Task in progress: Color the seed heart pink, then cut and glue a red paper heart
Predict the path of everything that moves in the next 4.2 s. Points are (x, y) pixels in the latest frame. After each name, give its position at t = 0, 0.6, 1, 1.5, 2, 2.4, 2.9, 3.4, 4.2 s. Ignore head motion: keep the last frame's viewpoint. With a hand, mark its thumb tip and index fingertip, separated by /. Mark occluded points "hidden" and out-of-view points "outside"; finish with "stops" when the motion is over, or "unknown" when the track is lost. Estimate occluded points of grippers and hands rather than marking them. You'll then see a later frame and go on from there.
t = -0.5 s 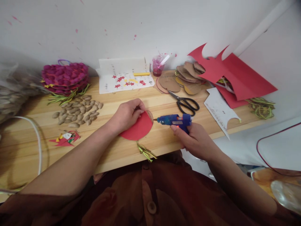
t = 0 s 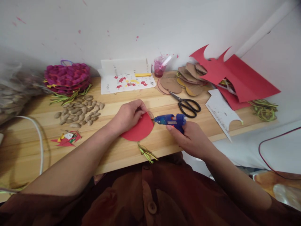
blue hot glue gun: (175, 121) (179, 116) (190, 112) stops
left hand: (141, 112)/(144, 113) (142, 112)/(145, 113) (143, 115)/(148, 114) (145, 125)/(153, 114) (144, 128)/(155, 118) (145, 130)/(155, 123) (143, 134)/(153, 129) (144, 133)/(152, 125) (148, 127)/(152, 114)
right hand: (169, 125)/(178, 135) (171, 121)/(175, 129) (192, 108)/(184, 118) (194, 109)/(185, 119) (194, 109)/(185, 119) stops

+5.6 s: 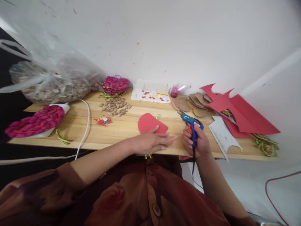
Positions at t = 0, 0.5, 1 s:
left hand: (166, 147)/(178, 137) (168, 135)/(165, 120) (167, 147)/(174, 135)

